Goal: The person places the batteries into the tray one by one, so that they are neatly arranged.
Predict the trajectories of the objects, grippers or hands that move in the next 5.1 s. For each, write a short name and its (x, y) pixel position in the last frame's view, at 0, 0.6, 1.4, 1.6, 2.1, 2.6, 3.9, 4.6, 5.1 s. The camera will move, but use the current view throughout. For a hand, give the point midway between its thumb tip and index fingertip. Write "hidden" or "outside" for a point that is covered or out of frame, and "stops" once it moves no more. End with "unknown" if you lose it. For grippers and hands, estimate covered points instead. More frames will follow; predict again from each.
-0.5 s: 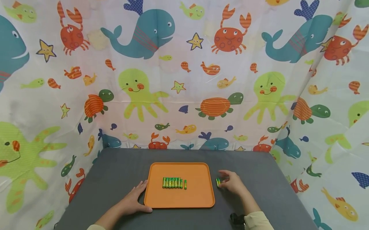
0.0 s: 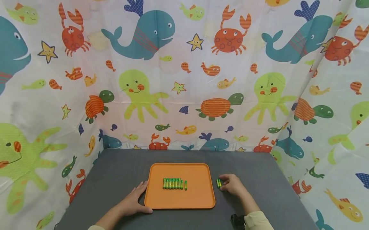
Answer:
small green and yellow battery: (220, 183) (222, 182) (214, 174) (208, 175) (196, 176) (188, 181) (187, 186) stops
right hand: (221, 182) (223, 181) (214, 174) (209, 174) (197, 176) (189, 181) (187, 184) (201, 173) (217, 174)

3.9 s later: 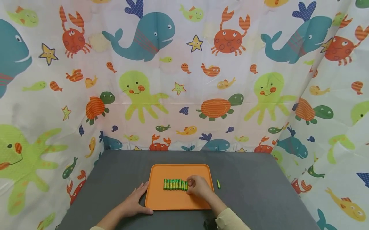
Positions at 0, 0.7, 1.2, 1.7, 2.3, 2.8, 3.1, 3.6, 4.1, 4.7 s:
small green and yellow battery: (219, 184) (219, 184) (219, 184) (219, 184) (218, 184) (220, 183) (220, 180) (212, 174) (199, 175) (190, 184)
right hand: (188, 185) (202, 174) (217, 175) (221, 182) (218, 183) (221, 182) (221, 178) (212, 174) (199, 175) (192, 183)

